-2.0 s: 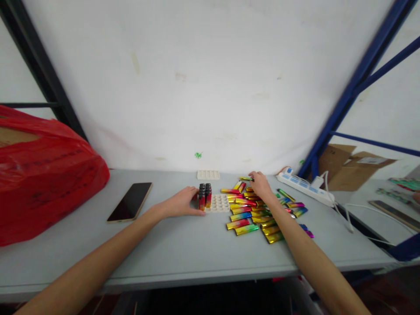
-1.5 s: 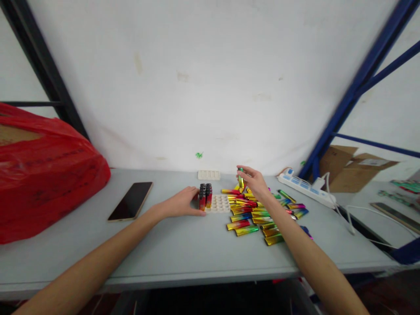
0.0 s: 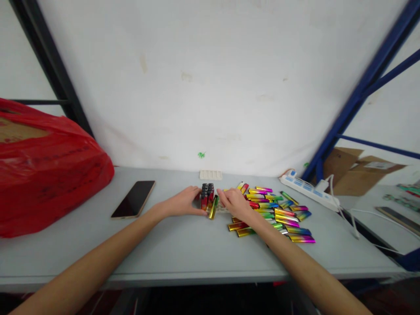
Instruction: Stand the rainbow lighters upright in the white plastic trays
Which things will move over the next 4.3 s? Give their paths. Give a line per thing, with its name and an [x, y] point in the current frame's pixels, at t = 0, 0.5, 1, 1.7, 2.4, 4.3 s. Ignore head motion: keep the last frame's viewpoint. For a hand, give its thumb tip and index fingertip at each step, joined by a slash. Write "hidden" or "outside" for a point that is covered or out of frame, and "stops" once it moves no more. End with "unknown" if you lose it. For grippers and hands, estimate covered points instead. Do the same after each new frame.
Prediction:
green and gold lighter: [214, 207] [218, 227] [216, 219] [211, 204] [211, 202] [208, 203]
red and gold lighter: [232, 192] [232, 192] [232, 192] hidden hidden [233, 183]
right hand: [213, 191]/[223, 208] [213, 201]/[220, 204] [209, 227]/[214, 220] [204, 204]/[211, 205] [206, 209]/[211, 202] [224, 180]/[229, 190]

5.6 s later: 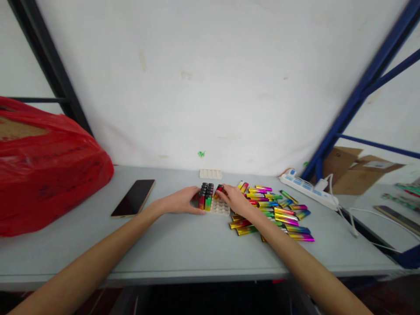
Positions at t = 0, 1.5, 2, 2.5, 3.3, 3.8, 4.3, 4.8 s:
silver and gold lighter: hidden [234, 179] [234, 183] [225, 191] [217, 195] stops
silver and gold lighter: hidden hidden hidden hidden hidden hidden [252, 190] [244, 179]
right hand: [215, 192]/[218, 195] [232, 181]/[229, 180] [228, 182]/[237, 191] [220, 184]/[225, 194] [215, 195]/[219, 194] [242, 180]/[242, 181] [259, 196]/[255, 197] [240, 177]/[244, 181]

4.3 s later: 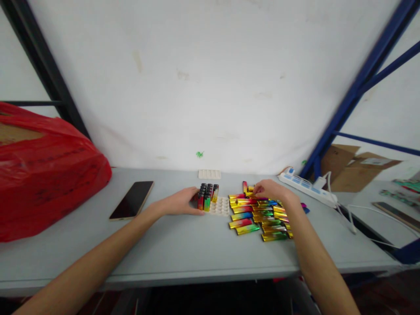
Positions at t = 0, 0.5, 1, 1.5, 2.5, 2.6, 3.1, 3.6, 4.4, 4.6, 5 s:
silver and gold lighter: [251, 189] [243, 179] [228, 183] [227, 189] [220, 201] [218, 198] stops
right hand: [258, 195]/[254, 196] [238, 177]/[243, 181] [222, 181]/[227, 192] [219, 188]/[228, 196] [214, 193]/[224, 202] [212, 194]/[223, 202] [213, 198]/[221, 201] [228, 186]/[230, 193] [255, 192]/[253, 191] [255, 192]/[251, 191] [253, 183]/[252, 186]

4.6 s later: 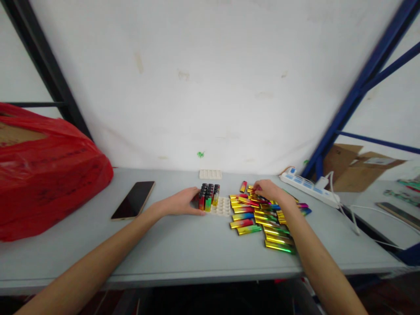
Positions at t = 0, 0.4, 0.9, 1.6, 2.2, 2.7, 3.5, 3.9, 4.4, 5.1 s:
magenta and gold lighter: [253, 189] [252, 183] [236, 186] [238, 186] [225, 199] [218, 199] stops
green and gold lighter: [280, 247] [280, 247] [280, 247] [280, 247] [280, 247] [280, 247] [280, 247] [280, 247] [280, 247] [273, 239]
right hand: [256, 192]/[253, 191] [254, 183]/[253, 186] [228, 181]/[239, 189] [228, 184]/[238, 193] [218, 193]/[227, 201] [213, 201]/[221, 204] [217, 203]/[224, 206] [214, 202]/[225, 204] [255, 156]/[249, 173] [283, 242]/[275, 231]

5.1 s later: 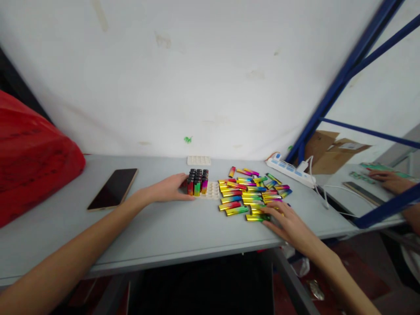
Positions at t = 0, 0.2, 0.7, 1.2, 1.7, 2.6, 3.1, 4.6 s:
silver and gold lighter: hidden hidden hidden [254, 189] [222, 165] [219, 172] [207, 186] [203, 190]
green and gold lighter: [258, 218] [252, 210] hidden hidden hidden hidden hidden hidden
right hand: [266, 220]/[260, 211] [260, 212]/[254, 203] [256, 204]/[252, 201] [250, 190]/[248, 189] [217, 154]/[216, 163] [218, 160]/[212, 175] [204, 184]/[211, 187] [227, 169]/[226, 170]

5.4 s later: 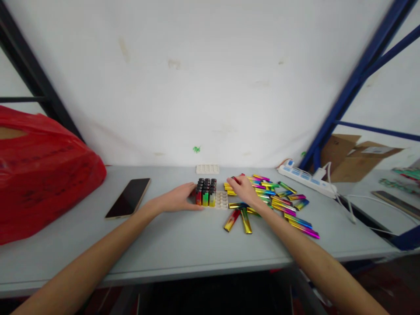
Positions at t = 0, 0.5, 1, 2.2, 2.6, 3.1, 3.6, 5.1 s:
red and gold lighter: [236, 180] [231, 181] [233, 181] [220, 187] stops
red and gold lighter: hidden hidden hidden hidden [235, 185] [237, 179] [232, 179] [224, 188]
right hand: [225, 178]/[235, 188] [220, 178]/[230, 189] [223, 179]/[233, 189] [217, 188]/[221, 192] [233, 190]/[232, 189] [237, 180]/[236, 182] [228, 172]/[231, 180] [221, 182]/[225, 186]

